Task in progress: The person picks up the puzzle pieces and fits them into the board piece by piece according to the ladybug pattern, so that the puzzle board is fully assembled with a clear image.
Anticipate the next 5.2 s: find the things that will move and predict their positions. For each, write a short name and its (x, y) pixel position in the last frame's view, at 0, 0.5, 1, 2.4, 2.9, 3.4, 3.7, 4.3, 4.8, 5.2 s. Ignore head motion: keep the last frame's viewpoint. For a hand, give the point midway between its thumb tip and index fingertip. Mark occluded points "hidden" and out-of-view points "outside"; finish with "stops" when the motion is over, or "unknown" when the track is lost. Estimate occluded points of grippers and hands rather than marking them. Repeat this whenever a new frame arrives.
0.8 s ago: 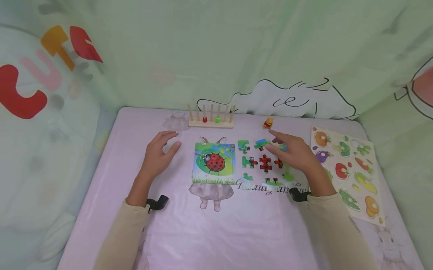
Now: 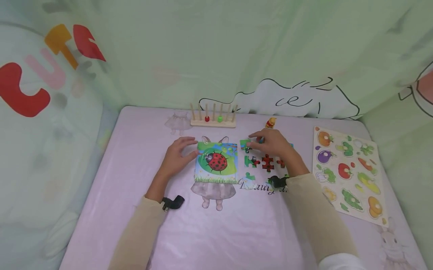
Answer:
green corner puzzle piece with ladybug head: (245, 145) (245, 145) (246, 145) (245, 142) (240, 142) (233, 146) (229, 147) (218, 148) (210, 148) (207, 149)
left hand: (208, 147) (211, 154) stops
right hand: (258, 141) (258, 143) (258, 144) (259, 139) (254, 139) (247, 142) (243, 143) (232, 145) (224, 146) (221, 146)

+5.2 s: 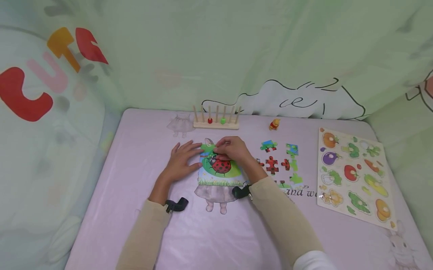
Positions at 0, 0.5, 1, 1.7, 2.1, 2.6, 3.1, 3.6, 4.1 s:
right hand: (225, 148) (224, 149) (225, 147) (226, 148) (226, 148) (226, 147) (226, 148) (227, 146) (246, 142)

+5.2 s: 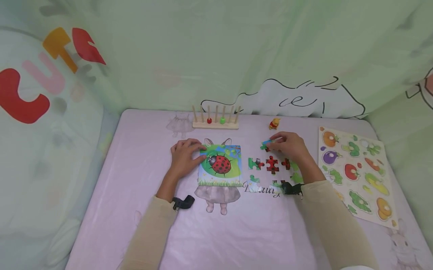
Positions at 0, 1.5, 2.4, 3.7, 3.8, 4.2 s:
blue, green and red edge puzzle piece: (267, 145) (268, 145) (268, 147) (244, 149) (244, 148) (238, 149)
right hand: (279, 142) (280, 145) (281, 147) (257, 145) (256, 145) (252, 146)

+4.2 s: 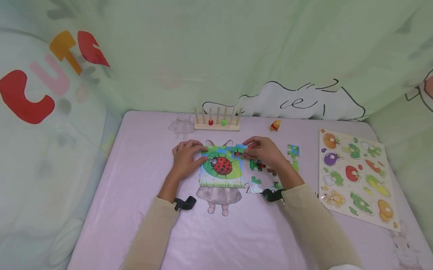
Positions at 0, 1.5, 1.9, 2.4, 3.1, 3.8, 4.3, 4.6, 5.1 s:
blue, green and red edge puzzle piece: (239, 151) (224, 152) stops
left hand: (217, 153) (217, 154) (217, 153) (217, 153) (219, 151) (225, 149) (228, 153) stops
right hand: (253, 148) (240, 151) stops

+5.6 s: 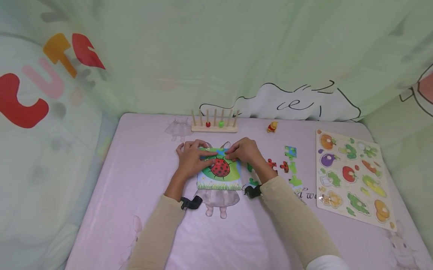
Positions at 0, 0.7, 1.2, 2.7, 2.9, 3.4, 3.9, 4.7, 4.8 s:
right hand: (237, 155) (237, 155) (246, 153) (292, 148) (296, 148) stops

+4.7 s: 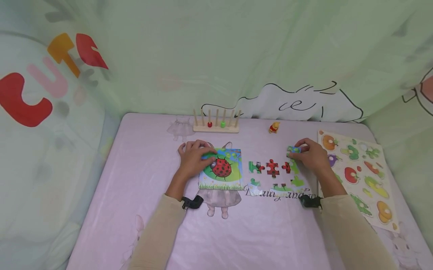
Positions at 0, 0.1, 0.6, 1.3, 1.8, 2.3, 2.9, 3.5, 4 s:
blue corner puzzle piece with green leaves: (294, 151) (292, 152) (282, 150) (260, 153) (252, 154) (242, 155) (235, 157) stops
right hand: (302, 150) (301, 148) (293, 144) (272, 149) (263, 150) (255, 150) (249, 151) (246, 152) (245, 153)

